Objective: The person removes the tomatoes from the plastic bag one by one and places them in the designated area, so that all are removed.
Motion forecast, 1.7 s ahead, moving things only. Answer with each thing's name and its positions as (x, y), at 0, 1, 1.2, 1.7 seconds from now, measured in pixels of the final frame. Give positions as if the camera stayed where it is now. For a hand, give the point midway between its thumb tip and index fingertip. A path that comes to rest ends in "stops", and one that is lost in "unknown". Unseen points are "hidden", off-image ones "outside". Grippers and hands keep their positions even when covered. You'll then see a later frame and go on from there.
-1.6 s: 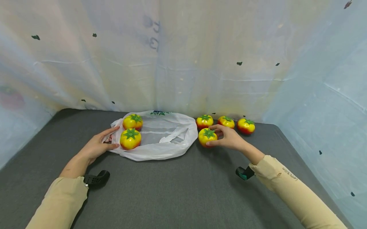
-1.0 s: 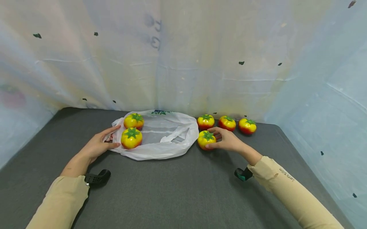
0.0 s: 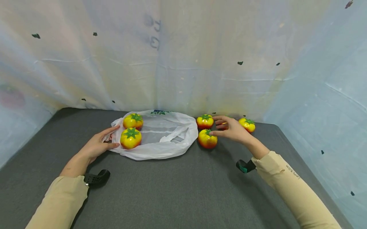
right hand: (210, 126) (191, 122) (186, 123) unknown

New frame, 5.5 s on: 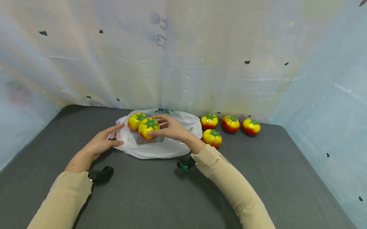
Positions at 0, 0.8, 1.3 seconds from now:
yellow-red tomato: (149, 128) (164, 127) hidden
right hand: (147, 125) (163, 124) unknown

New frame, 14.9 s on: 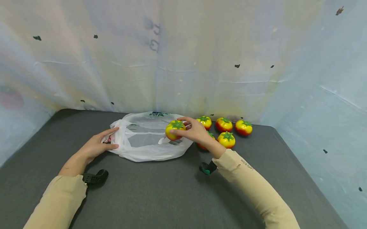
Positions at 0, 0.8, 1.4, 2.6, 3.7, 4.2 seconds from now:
yellow-red tomato: (175, 130) (187, 129) (199, 126) (225, 125) (242, 129) (247, 136)
right hand: (172, 126) (184, 124) (195, 121) (223, 120) (241, 125) (245, 132)

